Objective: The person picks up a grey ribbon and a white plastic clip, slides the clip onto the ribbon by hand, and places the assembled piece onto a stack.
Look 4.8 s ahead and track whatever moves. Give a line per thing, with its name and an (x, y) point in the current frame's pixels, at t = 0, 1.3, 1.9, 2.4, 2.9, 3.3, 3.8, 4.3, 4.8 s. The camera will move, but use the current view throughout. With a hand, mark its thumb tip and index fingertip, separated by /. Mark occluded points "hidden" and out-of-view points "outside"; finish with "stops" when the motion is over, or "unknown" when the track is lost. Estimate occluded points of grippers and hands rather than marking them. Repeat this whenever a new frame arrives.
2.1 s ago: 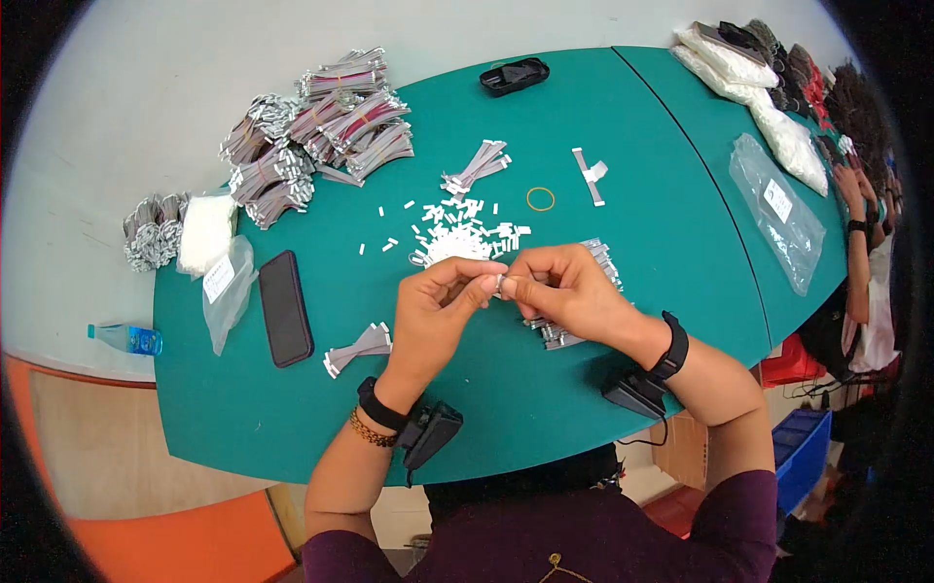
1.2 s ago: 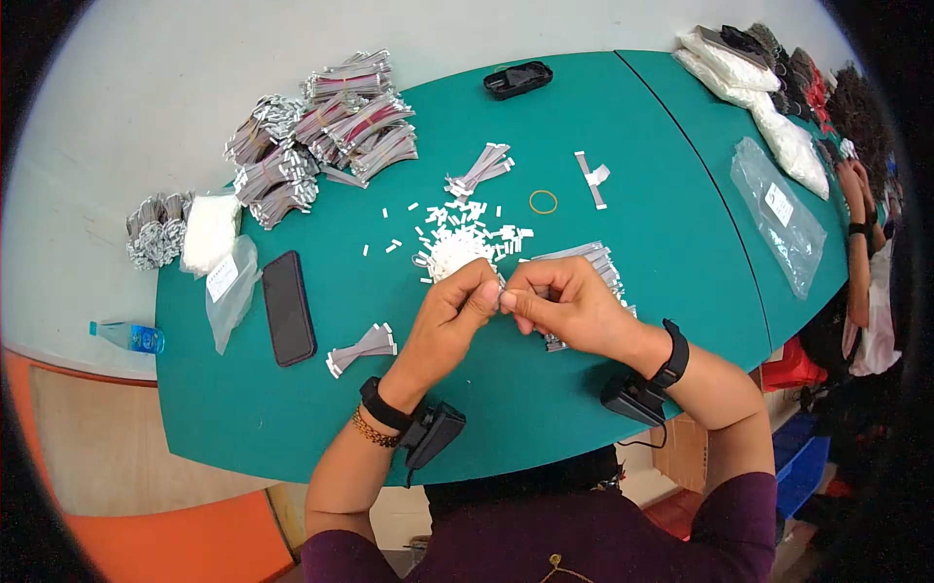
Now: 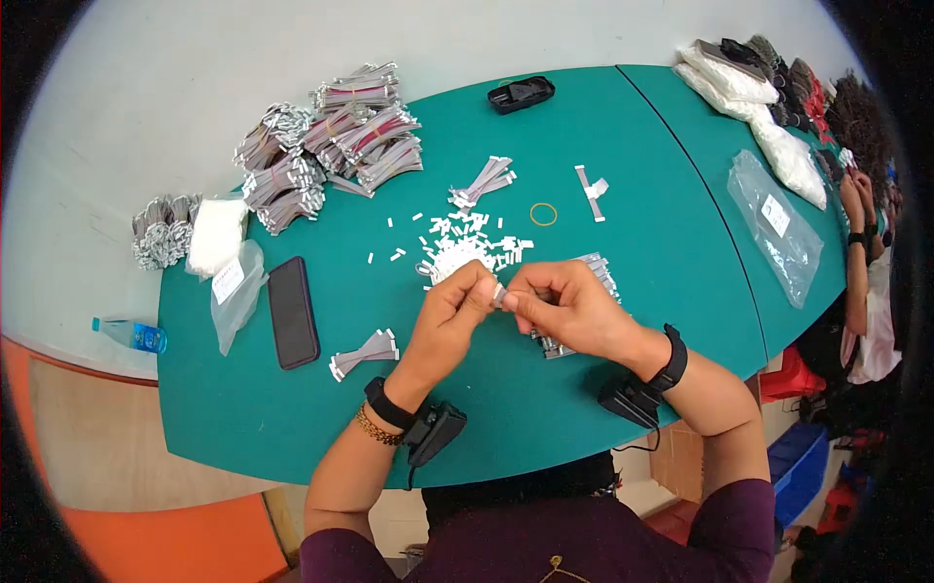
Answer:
grey ribbon cable: (504, 297) (531, 280) (514, 302) (515, 311) (517, 314) (515, 312) (511, 292) (508, 295) (514, 285)
white plastic clip: (496, 293) (522, 235) hidden hidden hidden hidden hidden hidden hidden
left hand: (490, 282)/(491, 306) (511, 297)/(507, 287) (489, 285)/(497, 281) (492, 288)/(498, 281) (495, 289)/(501, 284) (490, 288)/(495, 285) (497, 292)/(501, 277) (492, 288)/(496, 282) (497, 292)/(495, 282)
right hand: (508, 301)/(514, 316) (525, 258)/(519, 283) (504, 296)/(498, 306) (504, 296)/(502, 316) (504, 299)/(499, 318) (501, 304)/(498, 321) (511, 284)/(504, 300) (505, 292)/(499, 306) (517, 275)/(508, 285)

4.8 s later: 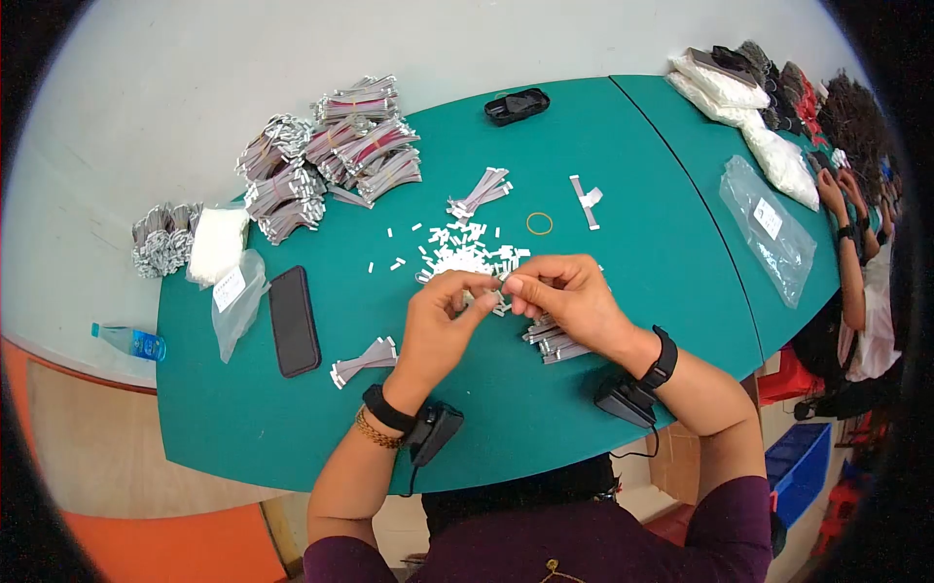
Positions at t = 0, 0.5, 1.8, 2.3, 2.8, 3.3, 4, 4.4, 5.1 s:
left hand: (496, 299)/(493, 289) (493, 310)/(493, 302) (479, 291)/(493, 280) (482, 294)/(496, 283) stops
right hand: (515, 282)/(507, 291) (515, 284)/(508, 294) (507, 301)/(503, 314) stops

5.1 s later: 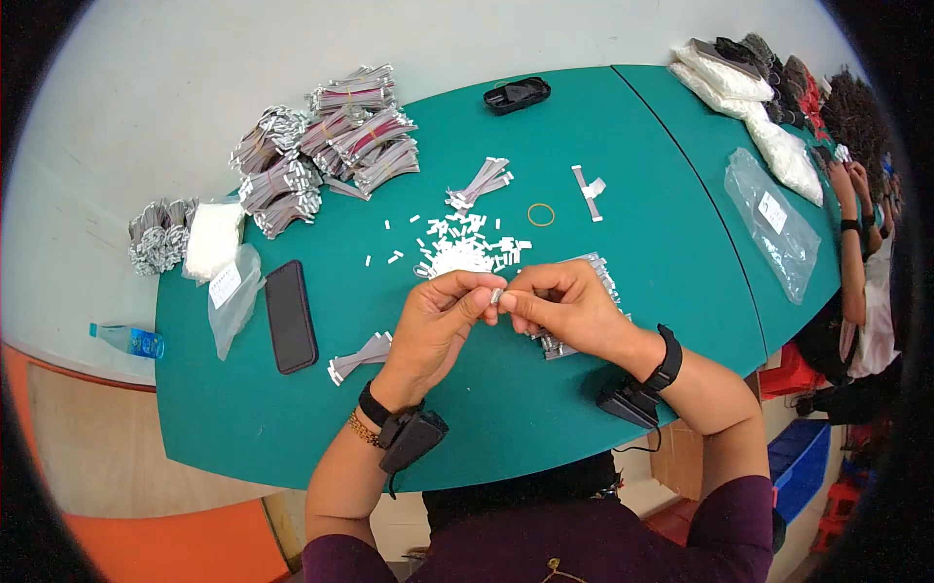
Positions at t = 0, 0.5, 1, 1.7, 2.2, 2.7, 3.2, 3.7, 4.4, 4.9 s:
grey ribbon cable: (504, 299) (503, 300) (505, 299) (499, 303) (501, 304) (502, 305) (494, 299) (491, 304) (369, 333) (365, 336)
left hand: (484, 293)/(499, 283) (488, 295)/(501, 284) (496, 296)/(504, 282) (493, 289)/(487, 312) (494, 292)/(486, 316) (497, 293)/(489, 316) (484, 282)/(483, 310) (482, 282)/(477, 305) (339, 322)/(348, 325) (411, 317)/(412, 306)
right hand: (508, 300)/(506, 316) (508, 301)/(508, 317) (506, 301)/(512, 319) (503, 307)/(507, 323) (505, 309)/(510, 329) (505, 309)/(514, 331) (499, 301)/(505, 324) (500, 311)/(507, 331) (561, 287)/(560, 280) (570, 289)/(571, 282)

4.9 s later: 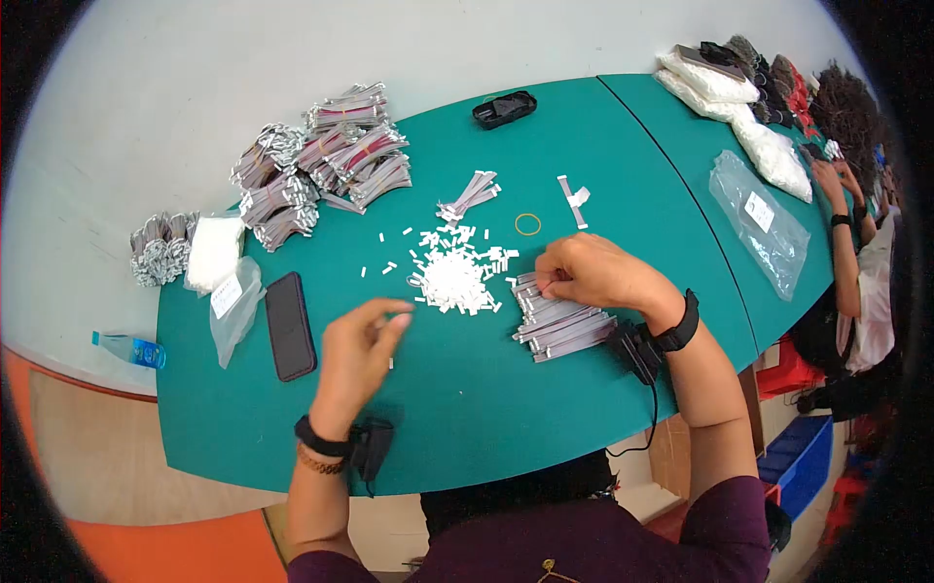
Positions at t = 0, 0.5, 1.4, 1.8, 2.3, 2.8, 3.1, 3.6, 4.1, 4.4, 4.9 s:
grey ribbon cable: hidden (509, 283) (502, 304) (505, 308) (504, 321) (501, 329) (499, 330) (504, 330) (500, 324) (497, 313) (496, 317)
left hand: (403, 323)/(404, 312) (496, 292)/(493, 276) (477, 290)/(479, 284) (475, 288)/(482, 284) (476, 294)/(482, 289) (476, 299)/(482, 292) (475, 300)/(480, 291) (479, 302)/(485, 292) (475, 300)/(485, 301) (460, 285)/(485, 296) (476, 297)/(485, 296)
right hand: (555, 293)/(556, 287) (508, 271)/(512, 279) (489, 292)/(483, 301) (492, 289)/(485, 298) (489, 298)/(483, 306) (486, 308)/(483, 319) (486, 308)/(483, 319) (489, 311)/(485, 321) (486, 311)/(482, 319) (493, 301)/(487, 312) (488, 307)/(485, 318)

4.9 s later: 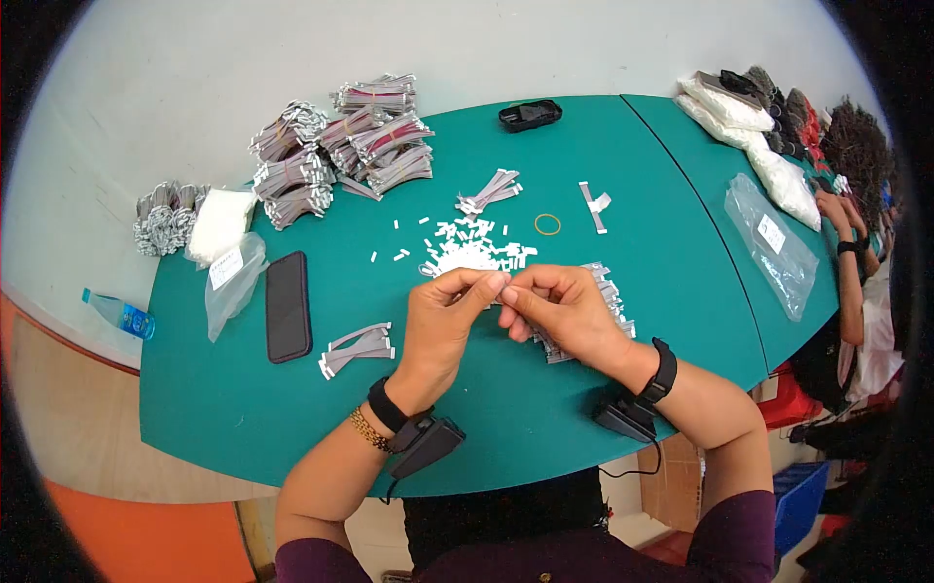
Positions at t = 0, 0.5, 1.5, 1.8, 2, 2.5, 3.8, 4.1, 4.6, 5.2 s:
grey ribbon cable: (517, 303) (517, 293) (523, 275) (520, 278) (519, 279) (518, 281) stops
left hand: (498, 279)/(506, 282) (501, 280)/(511, 275) (476, 291)/(475, 280) (477, 301)/(480, 288) (477, 301)/(480, 290) (482, 303)/(487, 293) (484, 285)/(495, 270) (480, 276)/(495, 266) (485, 278)/(500, 274) (492, 280)/(502, 277)
right hand: (509, 291)/(504, 304) (517, 284)/(509, 297) (526, 272)/(516, 279) (525, 273)/(515, 284) (524, 274)/(514, 284) (524, 275)/(514, 284) (519, 279)/(509, 289) stops

